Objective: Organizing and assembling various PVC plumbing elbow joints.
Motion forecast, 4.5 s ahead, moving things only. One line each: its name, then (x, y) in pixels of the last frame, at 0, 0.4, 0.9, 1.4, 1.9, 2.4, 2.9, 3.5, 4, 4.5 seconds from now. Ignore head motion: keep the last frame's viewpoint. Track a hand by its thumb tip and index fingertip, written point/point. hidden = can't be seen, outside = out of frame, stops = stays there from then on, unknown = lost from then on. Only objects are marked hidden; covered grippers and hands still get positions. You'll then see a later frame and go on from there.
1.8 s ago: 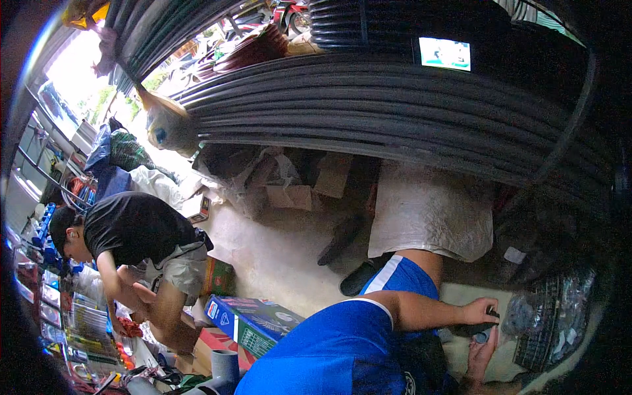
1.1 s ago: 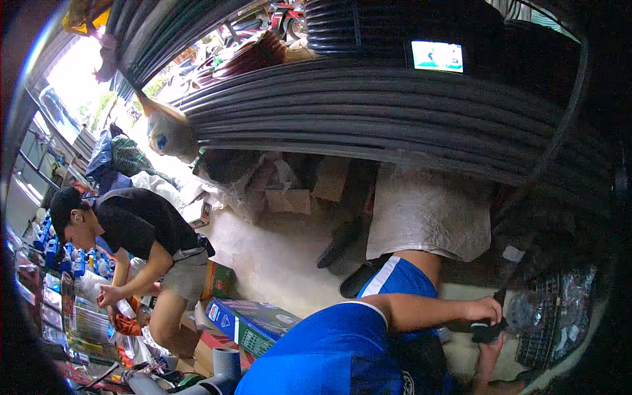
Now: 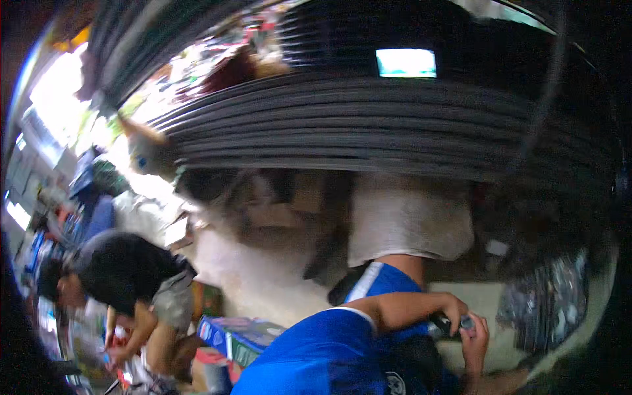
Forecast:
black cloth: (444, 324) (459, 329) (476, 321) (475, 312) (465, 318) (452, 322) (484, 312) (470, 317) (459, 322) (450, 321)
gray PVC fitting: (467, 324) (475, 323) (478, 322) (480, 322) (476, 326) (463, 326) (496, 322) (540, 307) (557, 341) (559, 330)
left hand: (451, 334)/(457, 327) (455, 332)/(465, 323) (466, 332)/(485, 325) (469, 322)/(479, 308) (463, 326)/(473, 318) (450, 332)/(460, 326) (476, 319)/(491, 301) (463, 320)/(478, 309) (453, 324)/(463, 315) (446, 326)/(454, 316)
right hand: (462, 332)/(470, 318) (471, 323)/(473, 323) (477, 325)/(469, 326) (474, 323)/(479, 317) (469, 328)/(480, 319) (456, 332)/(467, 318) (510, 314)/(507, 316) (538, 300)/(541, 303) (556, 338)/(561, 338) (553, 333)/(562, 329)

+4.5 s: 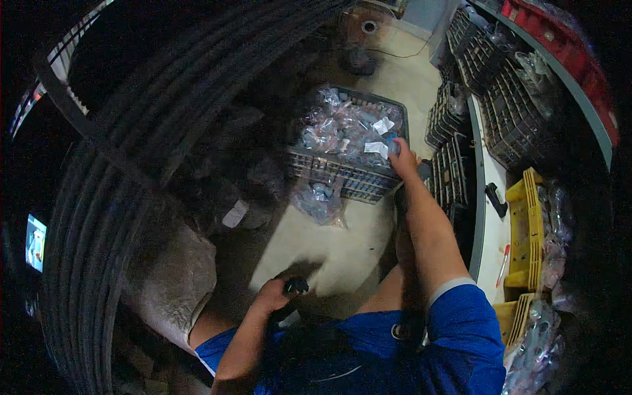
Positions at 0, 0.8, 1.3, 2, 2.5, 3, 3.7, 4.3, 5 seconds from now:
black cloth: (295, 286) (288, 262) (268, 264) (272, 269) (281, 266) (277, 268) (274, 264) (282, 259) (251, 272)
gray PVC fitting: (394, 147) (387, 189) (357, 225) (361, 224) (362, 210) (386, 193) hidden hidden hidden
clear plastic bag of fittings: (321, 134) (321, 134) (321, 134) (321, 134) (321, 134) (321, 134) (321, 134) (328, 122) (309, 254)
left hand: (297, 294)/(294, 278) (256, 260)/(275, 255) (242, 259)/(262, 249) (249, 260)/(263, 254) (261, 259)/(273, 255) (252, 262)/(265, 255) (256, 257)/(269, 252) (272, 255)/(276, 254) (279, 278)/(256, 251)
right hand: (391, 156)/(396, 141) (401, 184)/(392, 178) (364, 219)/(360, 213) (358, 227)/(361, 218) (374, 219)/(371, 198) (390, 200)/(381, 194) (391, 141)/(398, 138) (336, 114)/(339, 114) (321, 219)/(318, 215)

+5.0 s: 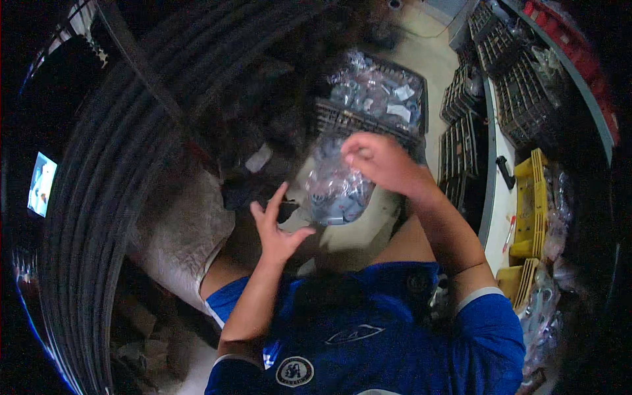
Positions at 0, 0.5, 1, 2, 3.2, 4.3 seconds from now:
black cloth: (276, 209) (274, 203) (280, 215) (276, 211) (294, 205) (284, 219)
clear plastic bag of fittings: (339, 190) (315, 217) (314, 207) (312, 209) (314, 226) (314, 216)
left hand: (305, 217)/(284, 188) (296, 216)/(295, 219) (283, 205)/(282, 212) (284, 208)/(287, 211) (309, 218)/(312, 217) (284, 208)/(284, 218)
right hand: (352, 157)/(349, 154) (348, 208)/(346, 205) (351, 191)/(350, 183) (336, 204)/(335, 190) (325, 235)/(325, 230) (342, 201)/(339, 210)

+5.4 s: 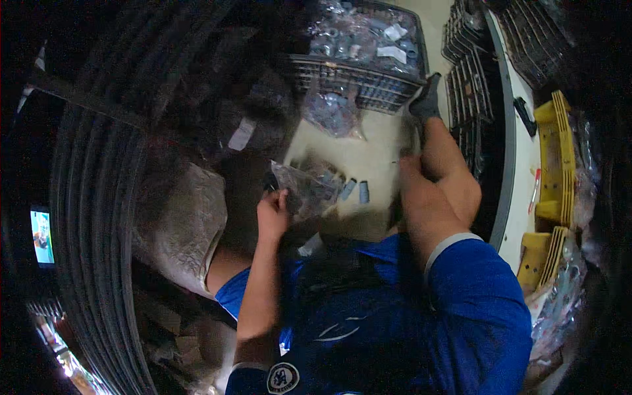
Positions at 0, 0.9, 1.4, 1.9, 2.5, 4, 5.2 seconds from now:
black cloth: (272, 185) (318, 167) (285, 181) (258, 192) hidden (288, 203) (307, 196)
clear plastic bag of fittings: (308, 190) (351, 187) (290, 174) (296, 176) (313, 180) (324, 167) (281, 178)
left hand: (291, 190)/(290, 191) (321, 189)/(322, 190) (256, 174)/(258, 175) (253, 176)/(264, 177) (274, 177)/(280, 174) (282, 174)/(284, 176) (318, 196)/(313, 191)
right hand: (459, 88)/(443, 96) (373, 166)/(384, 173) (385, 186)/(381, 196) (355, 147)/(341, 154) (350, 184)/(338, 184) (366, 165)/(362, 157) (286, 176)/(273, 157)

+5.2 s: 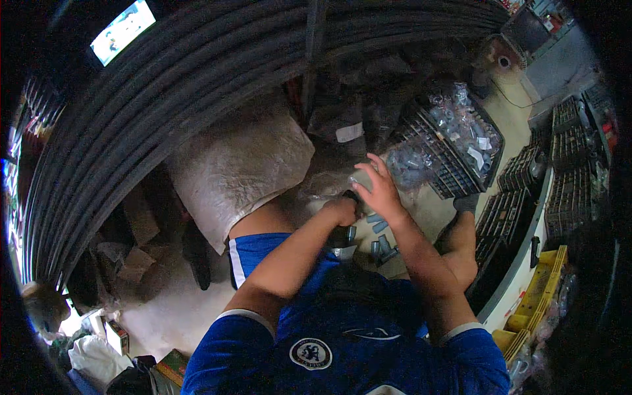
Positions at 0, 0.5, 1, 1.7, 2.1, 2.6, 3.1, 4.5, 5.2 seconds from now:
black cloth: (346, 212) (344, 208) (354, 206) (349, 205) (349, 210) (363, 204) (354, 190) (345, 196) (366, 198)
clear plastic bag of fittings: (334, 186) (346, 177) hidden hidden hidden hidden hidden (396, 171) (396, 171)
left hand: (356, 218)/(351, 212) (354, 206)/(352, 185) (370, 217)/(369, 217) (377, 230)/(376, 229) (377, 238)/(376, 235) (365, 221)/(363, 217) (360, 199)/(358, 193) (349, 206)/(348, 189) (367, 205)/(371, 191)
right hand: (357, 186)/(358, 165) (369, 173)/(370, 167) (390, 204)/(385, 205) (363, 229)/(361, 220) (359, 232)/(356, 222) (365, 238)/(362, 230) (380, 225)/(381, 195) (366, 194)/(373, 187) (370, 230)/(376, 215)

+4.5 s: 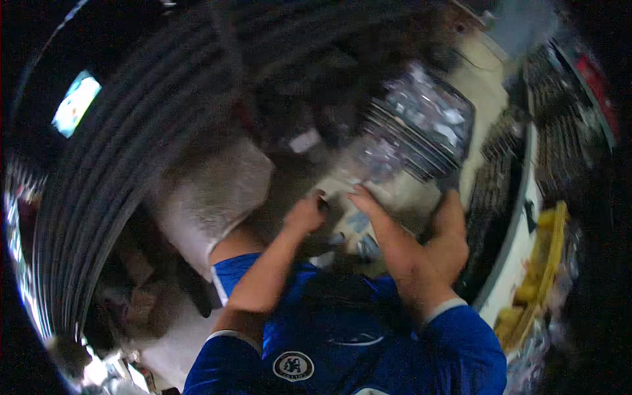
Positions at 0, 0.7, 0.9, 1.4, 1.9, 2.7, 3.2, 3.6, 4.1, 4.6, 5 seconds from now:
black cloth: (322, 203) (341, 202) (339, 207) (331, 198) (335, 204) (332, 204) (339, 202) (336, 205) (336, 204) (340, 210) (342, 217)
clear plastic bag of fittings: (360, 166) (360, 166) (360, 166) (357, 153) (359, 165) (353, 157) stops
gray PVC coupling: (359, 223) (355, 226) (364, 220) (357, 184) (364, 169) (367, 180) (365, 198) (350, 220) (351, 218) (357, 220) (354, 246)
left hand: (327, 212)/(324, 196) (343, 208)/(346, 193) (338, 202)/(344, 188) (330, 198)/(327, 171) (337, 202)/(335, 178) (334, 203)/(334, 179) (335, 199)/(333, 177) (335, 199)/(336, 193) (334, 202)/(330, 188) (349, 212)/(347, 186) (353, 228)/(357, 197)
right hand: (348, 197)/(355, 188) (361, 231)/(365, 215) (363, 221)/(368, 208) (359, 184)/(365, 158) (367, 171)/(369, 159) (366, 182)/(373, 162) (363, 202)/(364, 190) (350, 224)/(352, 213) (352, 215)/(354, 203) (354, 216)/(356, 208) (354, 226)/(351, 230)

